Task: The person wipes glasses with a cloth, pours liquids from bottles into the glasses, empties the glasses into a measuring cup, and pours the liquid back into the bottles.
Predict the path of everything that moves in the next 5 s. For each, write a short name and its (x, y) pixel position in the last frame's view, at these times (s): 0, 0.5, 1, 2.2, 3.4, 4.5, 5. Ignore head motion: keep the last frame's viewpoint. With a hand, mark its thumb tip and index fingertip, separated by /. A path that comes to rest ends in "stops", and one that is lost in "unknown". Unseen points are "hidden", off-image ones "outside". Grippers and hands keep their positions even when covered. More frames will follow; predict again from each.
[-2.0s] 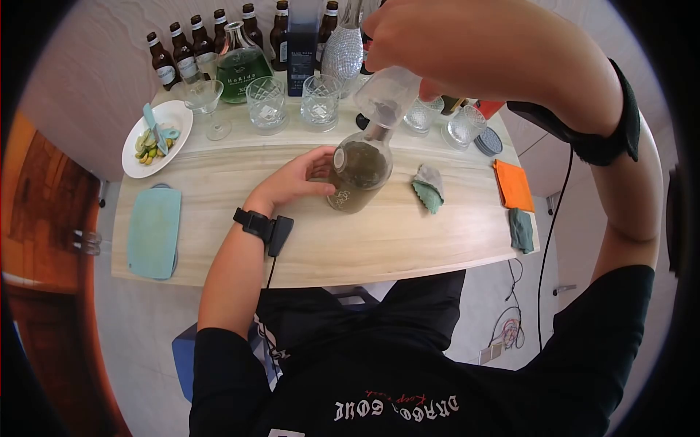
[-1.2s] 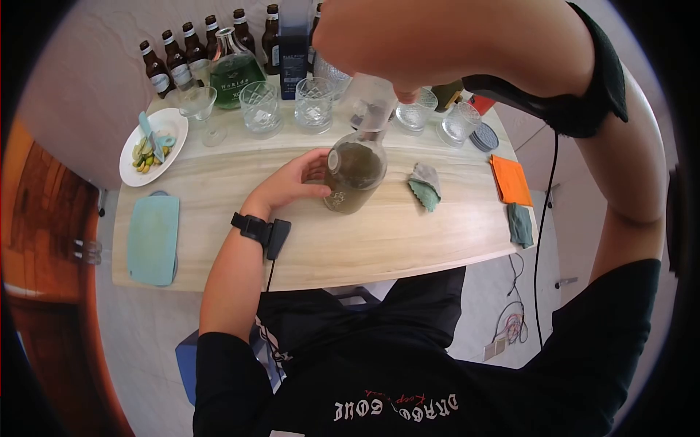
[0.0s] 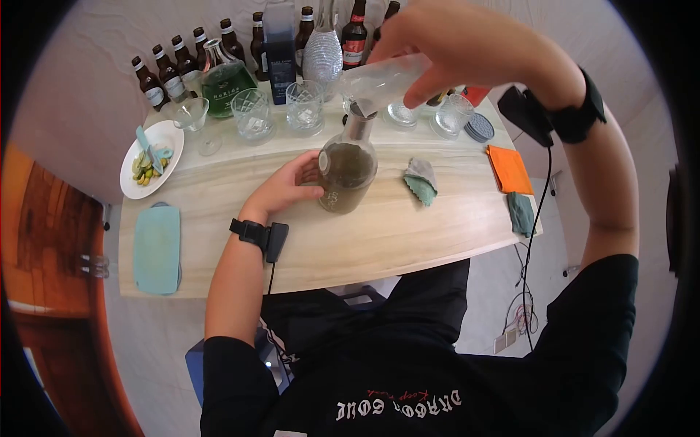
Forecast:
clear plastic measuring cup: (380, 83) (396, 93) (393, 97) (216, 241) (165, 223) stops
round glass bottle of brownish liquid: (348, 168) (348, 168) (348, 168) (348, 168) (349, 166) (379, 37) (364, 53)
left hand: (325, 195)/(333, 154) (326, 194)/(331, 153) (327, 194)/(328, 150) (228, 255)/(211, 248) (223, 254)/(215, 255) (226, 254)/(220, 255) unknown
right hand: (421, 100)/(402, 71) (406, 125)/(398, 85) (403, 131)/(401, 97) (240, 264)/(240, 225) (358, 143)/(352, 125) outside/(392, 1) (363, 23)/(374, 27)

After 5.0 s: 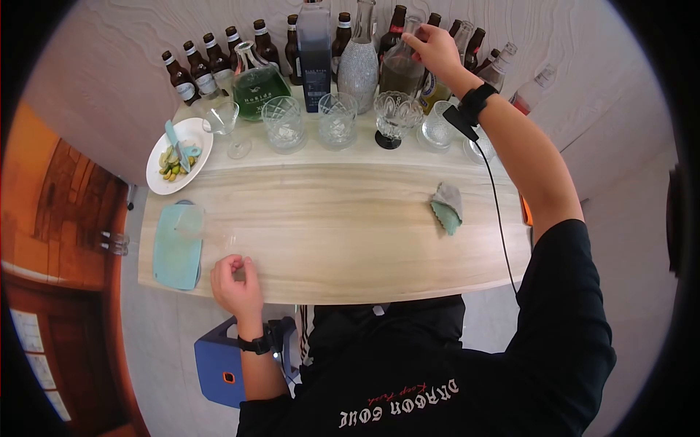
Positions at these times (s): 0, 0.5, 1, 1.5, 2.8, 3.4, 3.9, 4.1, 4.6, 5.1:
diamond-cut glass tumbler: (284, 122) (284, 122) (284, 122) (284, 122) (373, 164) (379, 179) (380, 179) (379, 179) (392, 209) (377, 192)
gray and mint-green cloth: (446, 208) (446, 208) (446, 208) (446, 208) (422, 171) (438, 170) (437, 175) (451, 178) (429, 190) (409, 185)
right hand: (402, 37)/(413, 42) (403, 44)/(412, 48) (405, 46)/(415, 44) (461, 198)/(459, 195) (434, 158)/(422, 154) (461, 154)/(447, 150) (460, 155)/(442, 148) (475, 154)/(462, 147) (431, 168)/(420, 157) (424, 181)/(419, 147)

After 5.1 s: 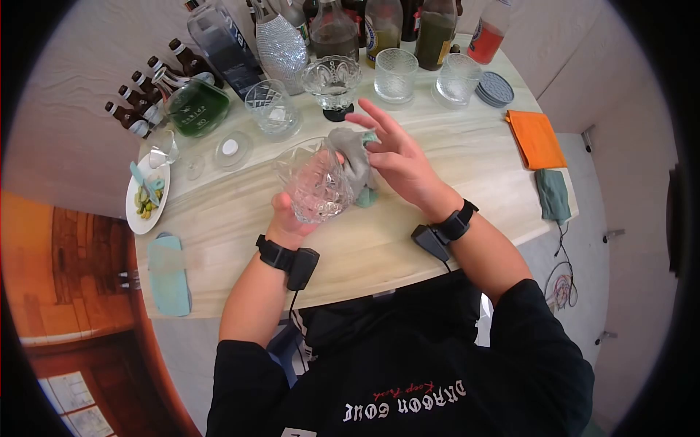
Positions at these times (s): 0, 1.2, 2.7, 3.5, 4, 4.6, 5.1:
diamond-cut glass tumbler: (316, 180) (261, 171) (317, 165) (334, 160) (346, 156) (347, 158) (342, 171)
gray and mint-green cloth: (354, 161) (343, 158) (355, 164) (355, 171) (365, 168) (362, 173) (361, 180)
left hand: (278, 199)/(334, 151) (226, 197)/(285, 144) (315, 180)/(322, 141) (355, 187)/(318, 147) (352, 184)/(325, 143) (310, 165)/(335, 147) (303, 155)/(340, 145)
right hand: (369, 153)/(357, 112) (368, 151)/(356, 161) (360, 161)/(361, 167) (374, 144)/(344, 124) (385, 138)/(354, 120) (384, 149)/(361, 119) (380, 151)/(350, 126)

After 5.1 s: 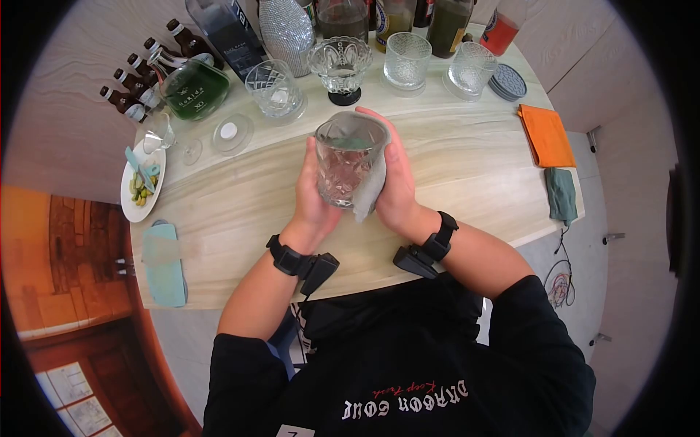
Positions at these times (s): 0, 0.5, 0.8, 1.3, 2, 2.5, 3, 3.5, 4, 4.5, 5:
diamond-cut glass tumbler: (350, 158) (355, 150) (365, 141) (361, 148) (352, 143) (362, 145) (362, 154) (364, 154) (373, 147) (360, 166) (370, 152)
gray and mint-green cloth: (371, 169) (376, 161) (377, 164) (383, 168) (366, 166) (365, 167) (368, 179) (367, 188) (376, 181) (370, 203) (379, 181)
left hand: (308, 140)/(348, 131) (308, 149)/(324, 144) (348, 158)/(331, 133) (334, 167)/(338, 134) (316, 153)/(336, 125) (345, 159)/(328, 150) (308, 150)/(362, 139) (308, 144)/(368, 151) (311, 148)/(367, 142) (314, 143)/(372, 153) (313, 143)/(377, 148)
right hand: (394, 139)/(360, 111) (398, 133)/(365, 110) (409, 132)/(377, 108) (408, 141)/(372, 107) (361, 163)/(359, 104) (363, 173)/(363, 107) (358, 192)/(360, 108) (358, 206)/(357, 112) (362, 197)/(370, 103) (357, 216)/(355, 117) (365, 197)/(365, 107)

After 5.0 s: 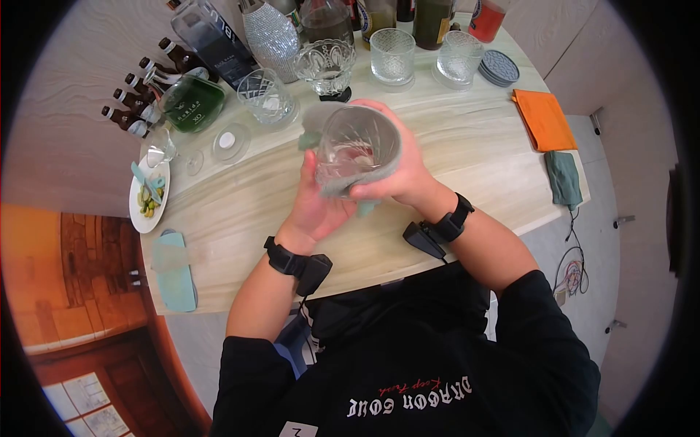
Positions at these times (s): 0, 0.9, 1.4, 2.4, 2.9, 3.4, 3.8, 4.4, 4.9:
diamond-cut glass tumbler: (357, 150) (363, 135) (342, 164) (349, 165) (349, 168) (349, 172) (350, 168) (347, 170) (355, 157)
gray and mint-green cloth: (365, 177) (361, 162) (350, 201) (356, 201) (357, 204) (355, 209) (359, 202) (355, 206) (355, 177)
left hand: (302, 146)/(367, 145) (347, 177)/(329, 123) (285, 151)/(360, 153) (302, 149)/(369, 163) (296, 149)/(359, 150) (318, 163)/(353, 153) (300, 153)/(364, 162) (307, 149)/(367, 166) (300, 143)/(367, 146)
right hand: (351, 194)/(348, 106) (357, 173)/(365, 92) (340, 222)/(333, 123) (348, 220)/(338, 119) (346, 220)/(338, 122) (346, 228)/(333, 124) (347, 218)/(340, 114) (349, 218)/(332, 128) (354, 189)/(350, 104)

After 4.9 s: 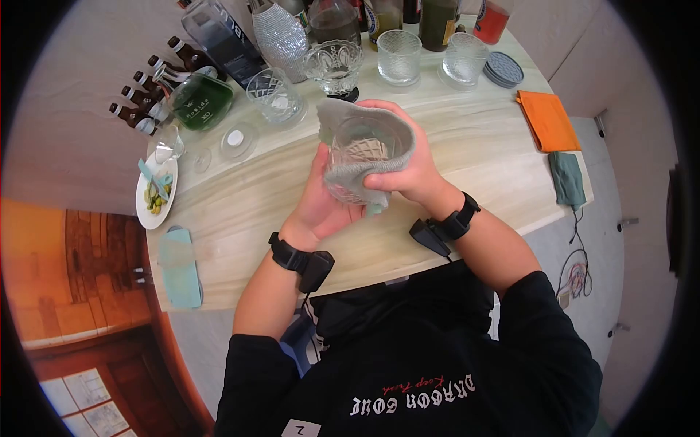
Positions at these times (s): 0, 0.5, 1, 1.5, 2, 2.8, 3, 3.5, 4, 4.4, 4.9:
diamond-cut glass tumbler: (363, 155) (349, 165) (347, 166) (356, 178) (336, 140) (317, 148) (307, 145) (322, 140) (302, 141) (309, 132) (310, 132)
gray and mint-green cloth: (363, 174) (357, 192) (380, 144) (362, 156) (320, 155) (331, 138) (336, 148) (376, 141) (381, 138) (376, 141) (376, 141)
left hand: (308, 141)/(374, 145) (303, 148)/(373, 164) (305, 139)/(370, 155) (336, 154)/(374, 178) (303, 142)/(343, 132) (282, 165)/(346, 127) (310, 175)/(330, 124) (350, 182)/(311, 116) (322, 170)/(305, 117) (323, 164)/(314, 114) (322, 160)/(310, 112)
right hand: (362, 185)/(358, 104) (356, 209)/(332, 127) (389, 115)/(348, 119) (356, 144)/(349, 152) (344, 196)/(329, 175) (364, 183)/(334, 129) (352, 176)/(331, 117) (360, 128)/(351, 122) (378, 94)/(383, 102) (266, 3)/outside outside

